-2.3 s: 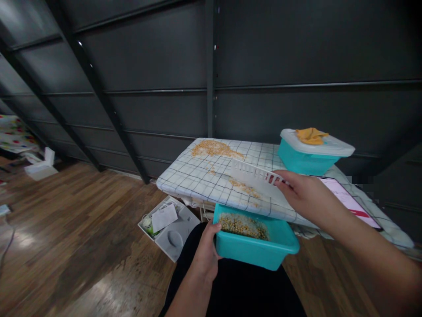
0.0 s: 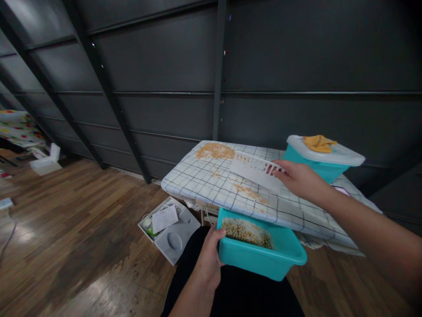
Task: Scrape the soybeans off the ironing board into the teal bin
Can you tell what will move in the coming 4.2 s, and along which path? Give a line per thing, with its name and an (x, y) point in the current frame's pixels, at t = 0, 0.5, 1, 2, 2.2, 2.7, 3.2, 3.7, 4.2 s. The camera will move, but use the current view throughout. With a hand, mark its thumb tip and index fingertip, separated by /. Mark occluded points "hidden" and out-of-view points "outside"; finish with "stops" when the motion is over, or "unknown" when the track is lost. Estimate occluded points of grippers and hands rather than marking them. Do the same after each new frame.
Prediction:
open teal plastic bin: (258, 245) (258, 243) (251, 240) (245, 232) (247, 233) (250, 239) (256, 242) stops
white slotted plastic scraper: (257, 171) (228, 153) (194, 147) (206, 156) (212, 158) (225, 168) (238, 176) (245, 181) (248, 185)
left hand: (222, 228)/(227, 220) (222, 226)/(227, 219) (217, 227)/(222, 219) (213, 224)/(221, 214) (213, 223)/(218, 215) (215, 224)/(219, 217) (219, 227)/(224, 219) stops
right hand: (273, 171)/(266, 168) (245, 151)/(239, 149) (208, 144)/(202, 143) (215, 155)/(214, 154) (223, 156)/(220, 157) (241, 163)/(237, 164) (255, 170)/(252, 171) (262, 174)/(258, 176) (267, 177)/(263, 179)

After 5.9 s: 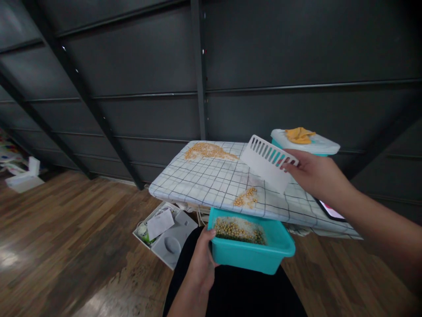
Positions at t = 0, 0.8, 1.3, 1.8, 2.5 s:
white slotted plastic scraper: (268, 163) (261, 186) (256, 200) (244, 177) (237, 196)
right hand: (284, 165)/(275, 155) (277, 187)/(270, 180) (277, 204)/(264, 197) (265, 182)/(256, 176) (263, 198)/(250, 193)

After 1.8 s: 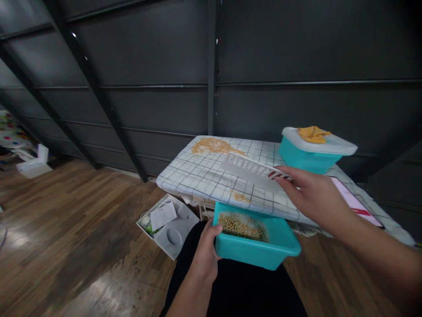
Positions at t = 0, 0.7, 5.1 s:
open teal plastic bin: (254, 236) (252, 235) (241, 247)
white slotted plastic scraper: (256, 173) (247, 191) hidden
left hand: (219, 224)/(223, 216) (218, 225)/(221, 216) (202, 243)/(207, 225)
right hand: (279, 179)/(269, 172) (276, 194)/(261, 189) unknown

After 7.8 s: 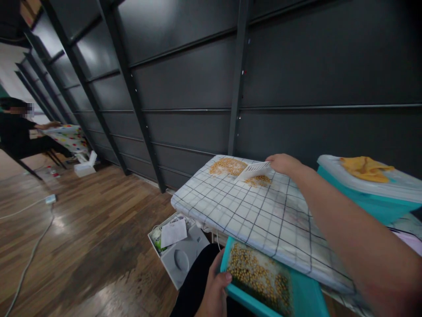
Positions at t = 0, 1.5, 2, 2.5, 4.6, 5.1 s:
open teal plastic bin: (269, 284) (276, 310) (279, 316) outside outside (278, 315)
white slotted plastic scraper: (253, 171) (268, 195) (275, 207) (278, 217) (290, 185) (288, 192)
left hand: (225, 274)/(228, 252) (231, 283)/(233, 262) (231, 279)/(238, 263) (230, 277)/(238, 265) (232, 279)/(240, 266) (232, 277)/(238, 262)
right hand: (271, 164)/(265, 165) (293, 195)/(285, 197) (304, 207)/(297, 208) (318, 207)/(292, 208) (317, 182)/(311, 182) unknown

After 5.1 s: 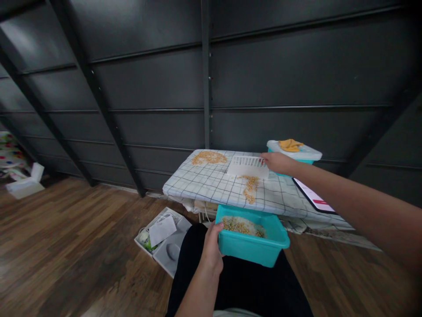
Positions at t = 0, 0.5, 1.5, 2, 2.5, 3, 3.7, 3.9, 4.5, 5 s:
open teal plastic bin: (250, 235) (251, 236) (259, 238) (257, 238) (256, 237) stops
white slotted plastic scraper: (250, 167) (249, 172) (253, 177) (256, 174) (270, 175) (273, 187) (273, 193) (274, 185) (237, 174) (246, 182)

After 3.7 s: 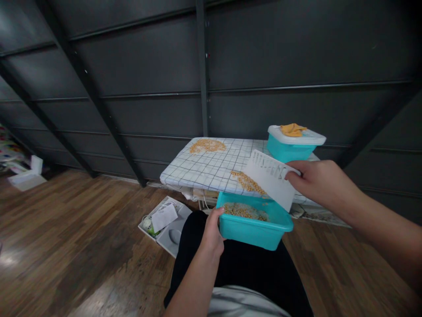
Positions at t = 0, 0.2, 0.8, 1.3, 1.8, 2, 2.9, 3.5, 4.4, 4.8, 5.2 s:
white slotted plastic scraper: (272, 179) (273, 171) (235, 161) (244, 169) (246, 173) (249, 174) (250, 180) (251, 181) (261, 175) (264, 176) (235, 167)
right hand: (290, 171)/(288, 174) (293, 167)/(291, 167) (259, 157)/(250, 153) (273, 166)/(257, 164) (278, 168)/(261, 166) (279, 170)/(263, 169) (282, 176)/(268, 176) (281, 180)/(268, 177) (288, 171)/(276, 166) (288, 173)/(278, 169) (261, 166)/(249, 161)

